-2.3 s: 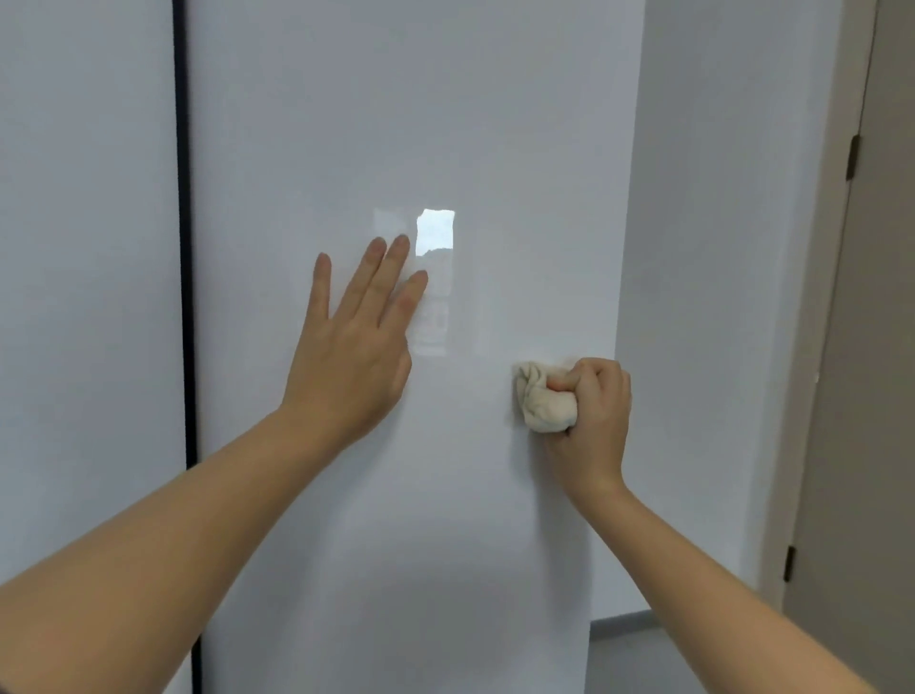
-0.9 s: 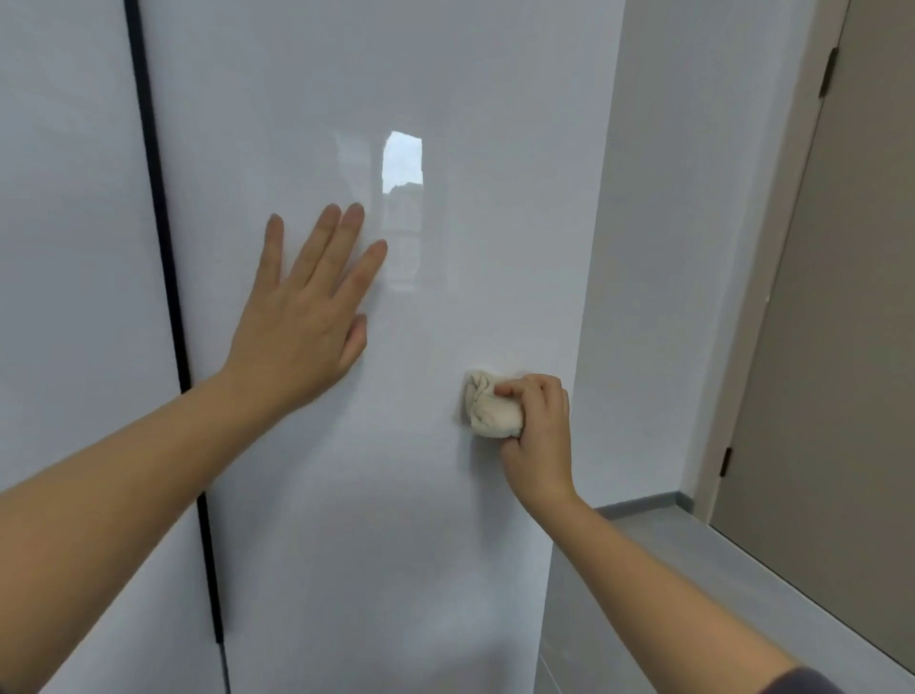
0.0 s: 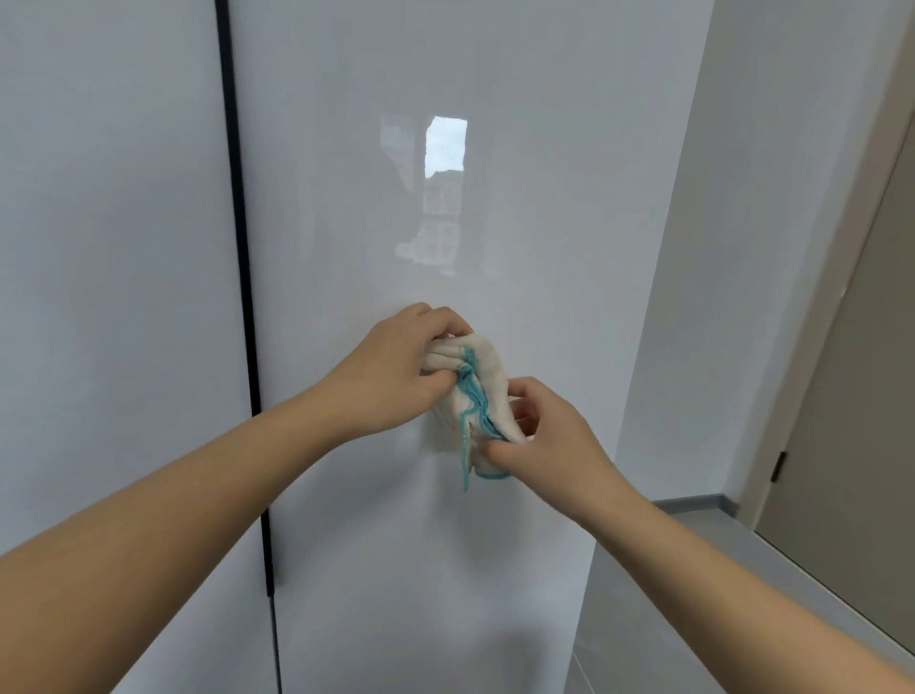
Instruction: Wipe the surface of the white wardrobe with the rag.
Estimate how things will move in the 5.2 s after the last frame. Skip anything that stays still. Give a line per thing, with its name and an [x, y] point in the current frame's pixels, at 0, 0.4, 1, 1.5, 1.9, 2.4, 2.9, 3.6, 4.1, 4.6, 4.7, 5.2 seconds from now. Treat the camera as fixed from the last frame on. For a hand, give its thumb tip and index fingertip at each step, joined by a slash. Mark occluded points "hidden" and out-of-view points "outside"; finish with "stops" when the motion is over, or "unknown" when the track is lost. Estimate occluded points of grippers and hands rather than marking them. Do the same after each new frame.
white rag with teal trim: [476, 396] [587, 308] [576, 400] [544, 492] [530, 350] [530, 452] [526, 457] [573, 454] [592, 351] [586, 331] [575, 328] [480, 372]
left hand: [450, 370]/[474, 343] [510, 306]/[532, 302] [547, 395]/[549, 398] [513, 484]/[510, 497] [476, 339]/[486, 349] [489, 455]/[509, 426] [467, 470]/[500, 448] [489, 458]/[499, 439] [414, 351]/[437, 296] [420, 342]/[447, 287] [421, 340]/[446, 286] [296, 345]/[305, 281]
right hand: [478, 446]/[478, 399] [631, 311]/[622, 296] [600, 408]/[595, 400] [569, 501]/[563, 490] [567, 350]/[555, 313] [555, 460]/[546, 449] [551, 453]/[520, 449] [587, 439]/[584, 427] [598, 384]/[600, 344] [606, 352]/[596, 322] [594, 354]/[588, 327] [507, 386]/[498, 373]

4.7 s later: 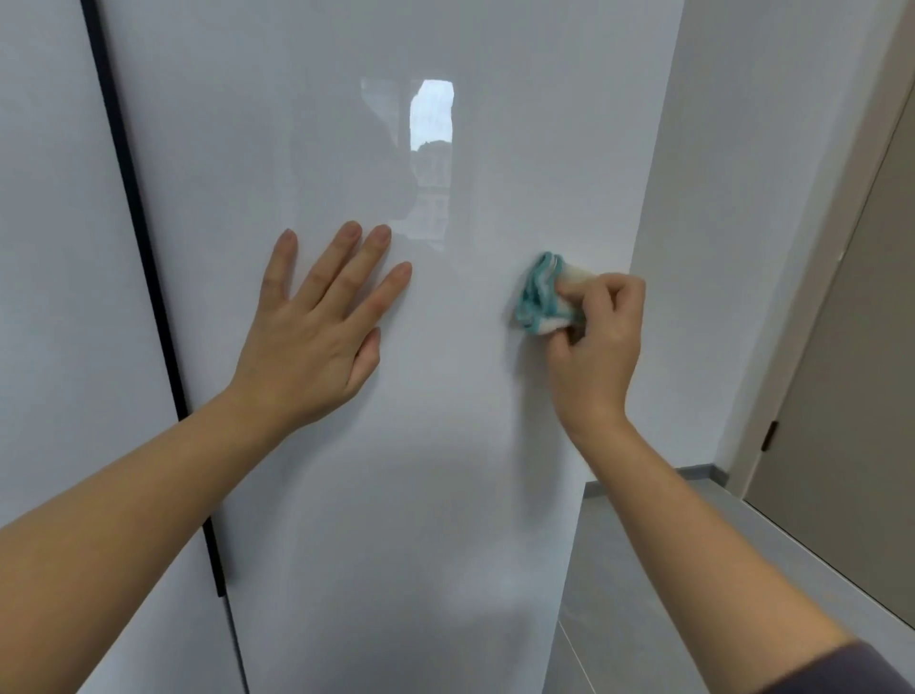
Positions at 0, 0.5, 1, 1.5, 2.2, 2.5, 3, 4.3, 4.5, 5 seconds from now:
white rag with teal trim: [548, 296] [440, 349] [350, 486] [285, 498] [170, 259] [231, 431] [275, 610] outside outside outside
left hand: [370, 314]/[396, 250] [219, 324]/[223, 248] [169, 325]/[142, 224] [169, 322]/[127, 228] [141, 307]/[116, 224] [146, 373]/[134, 299] [212, 509]/[175, 449] [219, 650]/[197, 581] [222, 661]/[197, 584] [225, 669]/[198, 588]
right hand: [569, 325]/[561, 294] [471, 363]/[461, 349] [370, 451]/[371, 483] [283, 483]/[284, 507] [212, 220]/[193, 244] [238, 417]/[235, 430] [270, 619]/[275, 630] outside outside outside

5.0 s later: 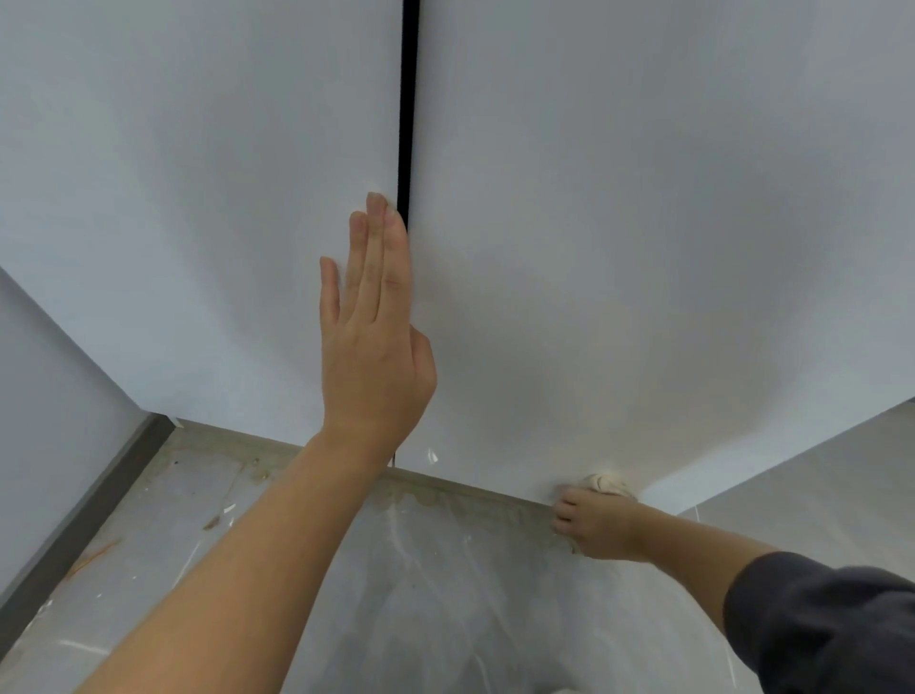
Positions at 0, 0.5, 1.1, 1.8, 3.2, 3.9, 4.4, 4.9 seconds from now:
white rag with teal trim: [605, 485] [443, 445] [647, 504] [672, 446] [757, 436] outside outside outside
left hand: [386, 334]/[372, 218] [380, 332]/[369, 223] [386, 337]/[379, 249] [432, 348]/[417, 252] [571, 362]/[614, 283] [874, 392]/[867, 354] outside outside
right hand: [614, 529]/[624, 531] [437, 480]/[451, 496] [677, 552]/[682, 558] [722, 450]/[671, 428] [760, 474]/[763, 438] outside outside outside

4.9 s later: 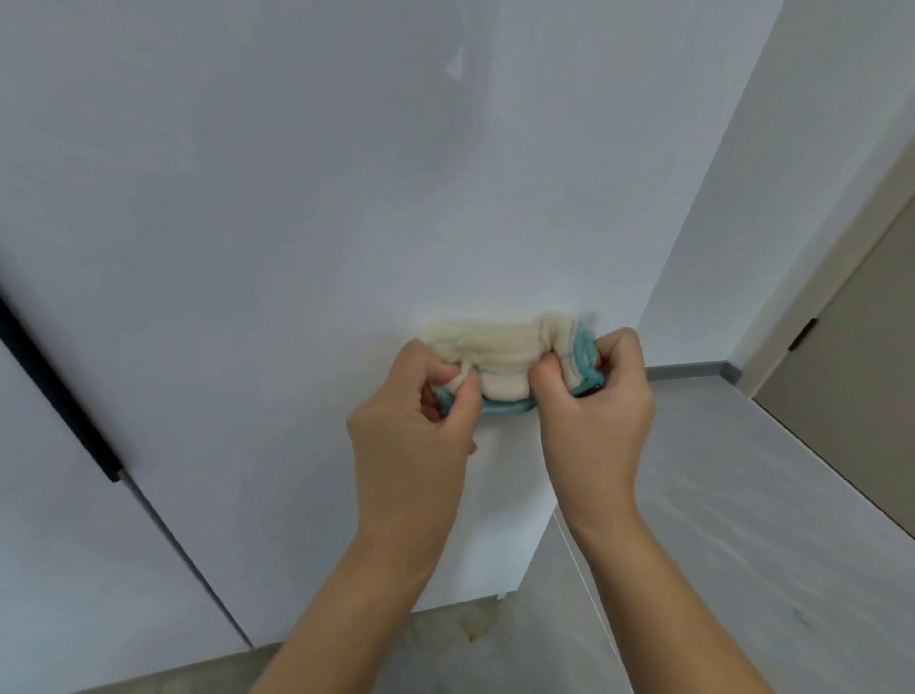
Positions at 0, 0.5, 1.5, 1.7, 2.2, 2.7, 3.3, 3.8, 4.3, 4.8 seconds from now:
white rag with teal trim: [509, 361] [506, 534] [510, 551] [521, 502] [633, 265] [557, 413] [425, 302] [429, 569] [409, 636] [366, 597]
left hand: [470, 368]/[457, 392] [482, 546]/[478, 560] [474, 561]/[473, 561] [475, 504]/[473, 510] [551, 265]/[548, 274] [531, 421]/[525, 434] [365, 323]/[378, 282] [402, 587]/[413, 572] [380, 642]/[390, 638] [323, 599]/[328, 578]
right hand: [549, 358]/[586, 381] [532, 531]/[547, 546] [535, 547]/[540, 545] [551, 488]/[560, 492] [675, 253]/[695, 273] [590, 423]/[612, 430] [476, 327]/[506, 330] [446, 584]/[457, 584] [436, 634]/[438, 637] [394, 587]/[400, 592]

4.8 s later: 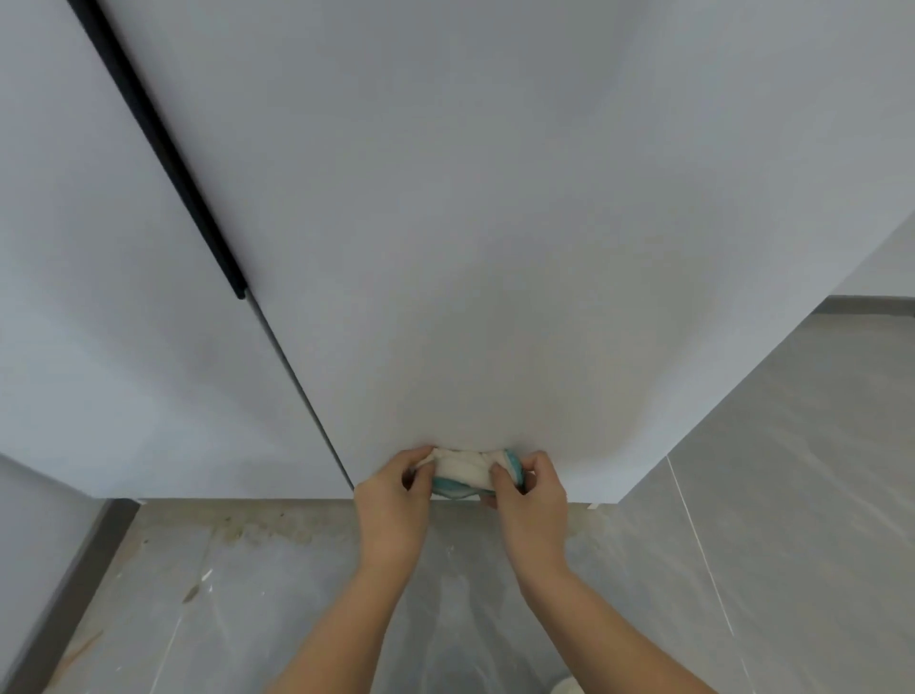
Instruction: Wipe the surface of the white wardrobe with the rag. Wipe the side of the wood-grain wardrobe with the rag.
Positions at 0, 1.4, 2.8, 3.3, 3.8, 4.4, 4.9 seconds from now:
white rag with teal trim: [469, 471] [390, 411] hidden hidden hidden hidden hidden
left hand: [426, 464]/[432, 446] [344, 422]/[358, 412] unknown
right hand: [496, 467]/[505, 473] [427, 440]/[427, 434] unknown

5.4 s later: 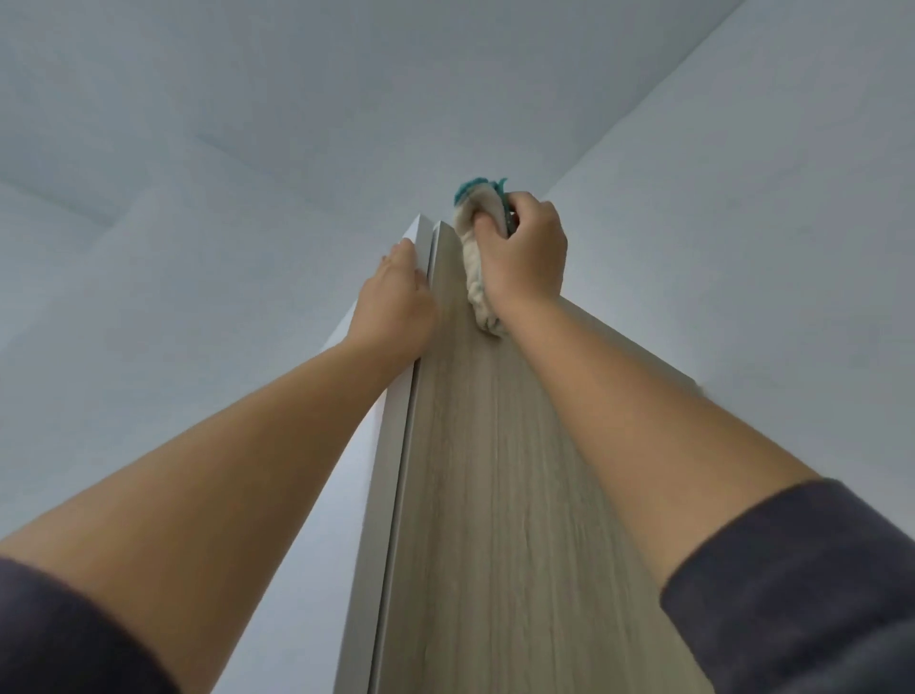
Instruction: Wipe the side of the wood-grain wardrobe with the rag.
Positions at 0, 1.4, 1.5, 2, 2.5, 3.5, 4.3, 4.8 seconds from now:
white rag with teal trim: [478, 250] [647, 346] [666, 357] [693, 385] [641, 369] [452, 351] [618, 389] [709, 451]
left hand: [407, 276]/[418, 282] [407, 308]/[423, 313] [414, 308]/[435, 292] [420, 307]/[443, 276] [409, 303]/[415, 263] [388, 341]/[394, 289] [393, 388]/[402, 350] [401, 387]/[407, 347]
right hand: [485, 211]/[487, 218] [654, 356]/[646, 359] [669, 364]/[664, 372] [705, 396]/[711, 403] [653, 376]/[647, 384] [460, 374]/[455, 328] [628, 394]/[623, 385] [721, 459]/[718, 458]

